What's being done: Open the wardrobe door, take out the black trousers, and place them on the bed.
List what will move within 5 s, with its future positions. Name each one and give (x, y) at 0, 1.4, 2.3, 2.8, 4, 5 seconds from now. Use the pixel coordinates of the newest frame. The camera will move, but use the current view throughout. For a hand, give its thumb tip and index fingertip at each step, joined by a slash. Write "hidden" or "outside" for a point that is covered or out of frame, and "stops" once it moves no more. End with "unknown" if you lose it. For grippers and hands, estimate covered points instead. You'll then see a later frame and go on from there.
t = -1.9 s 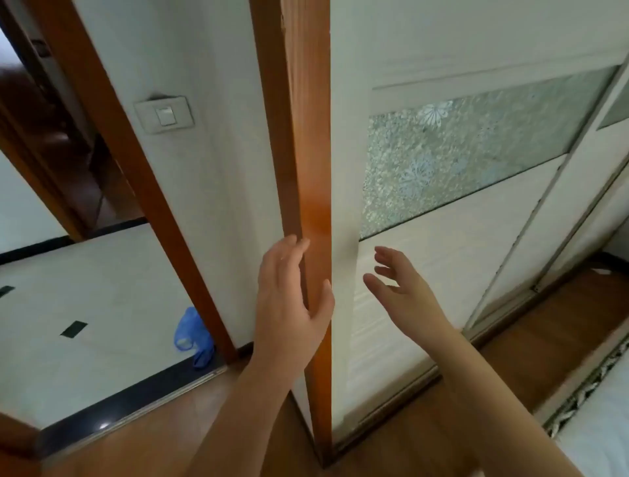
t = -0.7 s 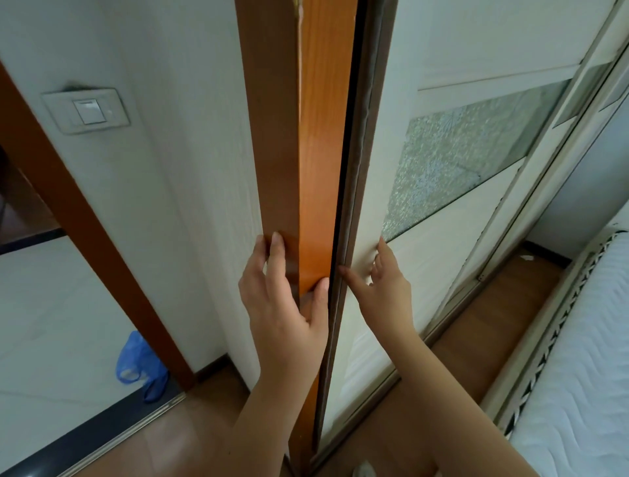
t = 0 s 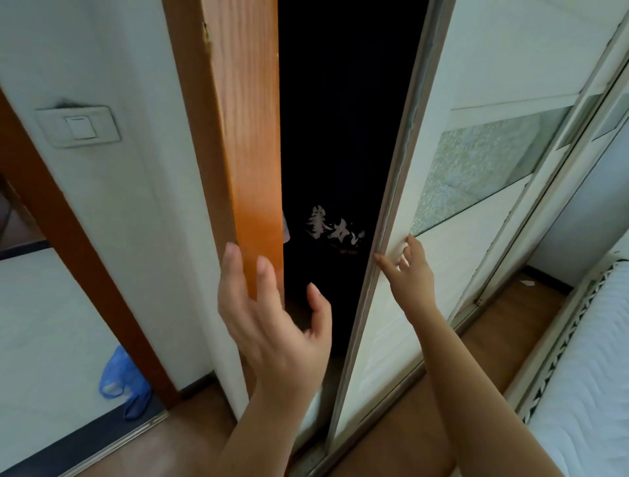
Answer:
white sliding wardrobe door with glass strip: (482, 182) (550, 149) (473, 262) stops
black trousers on a blue hanger: hidden (360, 118) (360, 118) (360, 118) (359, 94) (451, 153)
left hand: (306, 273)/(260, 255) (499, 169)/(482, 156) (451, 53)/(453, 33) outside outside (444, 25)/outside
right hand: (375, 255)/(404, 232) (473, 199)/(487, 189) (444, 119)/(447, 107) outside outside outside/(549, 13)

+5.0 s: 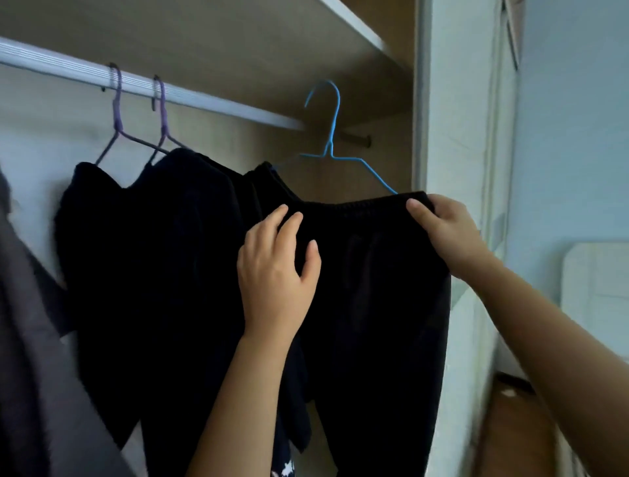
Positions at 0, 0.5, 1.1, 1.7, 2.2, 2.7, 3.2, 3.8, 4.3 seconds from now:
black trousers on a blue hanger: (369, 325) outside outside hidden hidden hidden hidden hidden hidden
left hand: (310, 240)/(297, 216) (421, 294)/(377, 253) outside unknown
right hand: (404, 197)/(401, 213) outside unknown

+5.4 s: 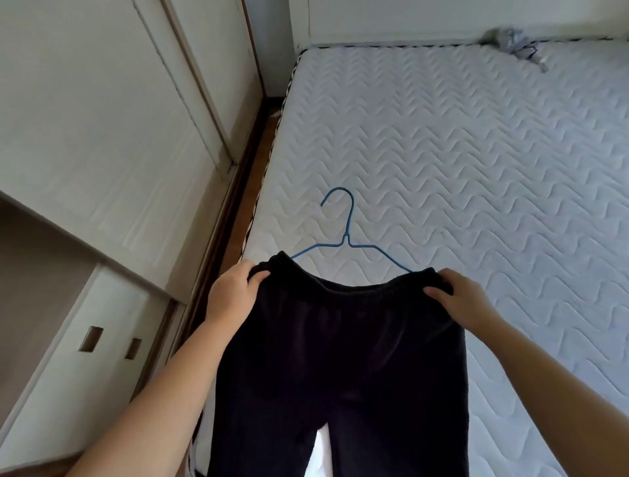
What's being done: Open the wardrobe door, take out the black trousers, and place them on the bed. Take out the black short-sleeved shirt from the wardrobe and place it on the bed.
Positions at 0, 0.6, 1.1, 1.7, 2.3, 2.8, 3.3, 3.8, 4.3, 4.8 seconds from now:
black trousers on a blue hanger: (339, 388) (333, 343) (344, 338) (343, 341) (333, 359) stops
left hand: (265, 267)/(257, 276) (280, 254)/(277, 260) (286, 262)/(283, 267) (289, 262)/(281, 265) (265, 377)/(271, 376) outside outside outside outside unknown
right hand: (424, 285)/(426, 281) (398, 267)/(395, 264) (389, 267)/(388, 268) (391, 275)/(397, 268) (415, 390)/(416, 377) outside outside outside outside unknown

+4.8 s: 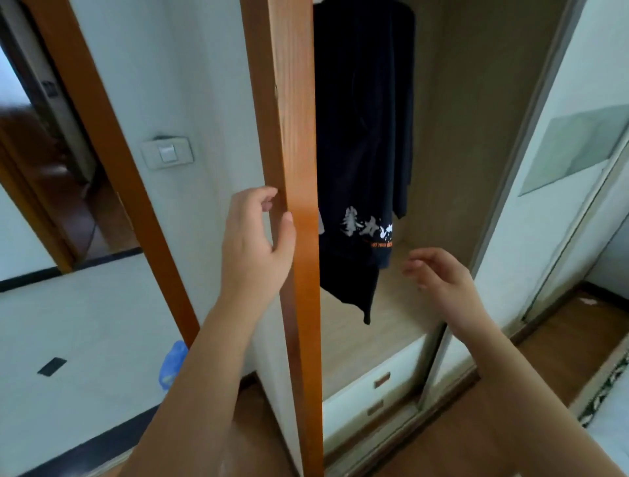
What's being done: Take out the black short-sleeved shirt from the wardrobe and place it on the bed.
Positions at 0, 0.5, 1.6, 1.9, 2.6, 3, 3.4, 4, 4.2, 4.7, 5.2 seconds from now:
black Li-Ning T-shirt on a purple hanger: (401, 148) (401, 148) (401, 119) (401, 111) (422, 147) (480, 263) outside hidden hidden hidden hidden
left hand: (288, 211)/(274, 189) (314, 1)/outside outside outside outside (441, 135)/(436, 100) outside/(628, 241) unknown
right hand: (412, 262)/(406, 258) (401, 76)/(393, 69) outside outside outside/(497, 26) outside unknown

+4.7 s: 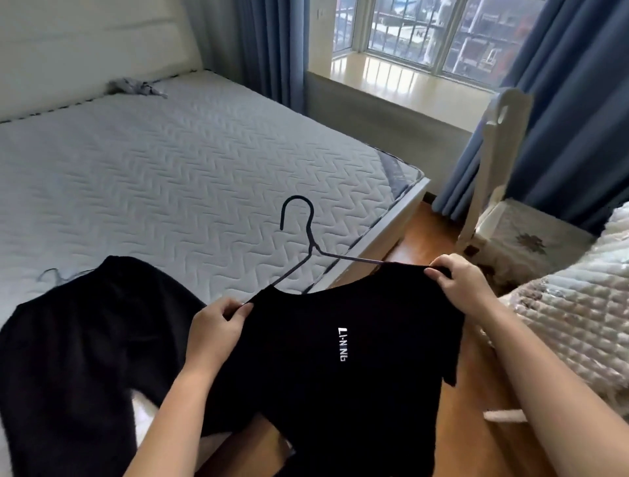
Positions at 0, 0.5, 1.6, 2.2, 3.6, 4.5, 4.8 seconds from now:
black Li-Ning T-shirt on a purple hanger: (344, 379) (284, 304) (243, 288) (222, 275) (229, 284) stops
left hand: (251, 304)/(250, 313) (208, 264)/(209, 270) (136, 257)/(138, 266) (128, 244)/(129, 252) (203, 294)/(208, 290) outside outside
right hand: (427, 271)/(428, 271) (330, 215)/(333, 217) (231, 196)/(233, 200) (220, 200)/(220, 204) (288, 232)/(289, 235) (281, 311)/(284, 309) (241, 454)/(250, 459)

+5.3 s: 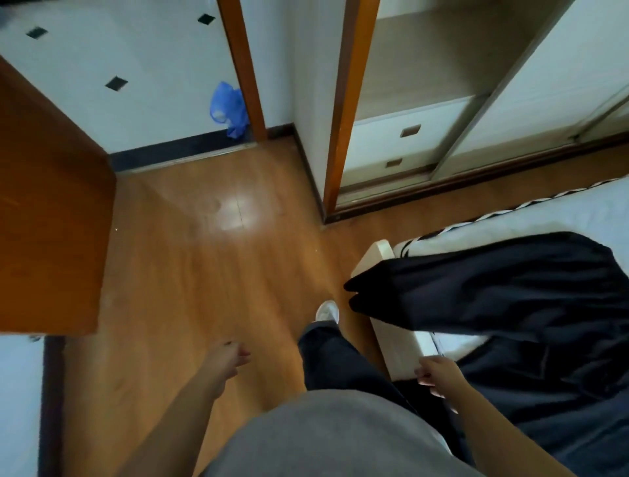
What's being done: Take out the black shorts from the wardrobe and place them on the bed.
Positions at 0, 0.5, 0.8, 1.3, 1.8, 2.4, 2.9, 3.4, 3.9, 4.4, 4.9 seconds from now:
black shorts with white print on a purple hanger: hidden outside outside outside outside outside outside outside outside (601, 26) (605, 322)
left hand: (241, 343)/(247, 346) (341, 92)/(343, 91) outside outside unknown
right hand: (423, 361)/(417, 363) (434, 162)/(428, 162) outside outside unknown

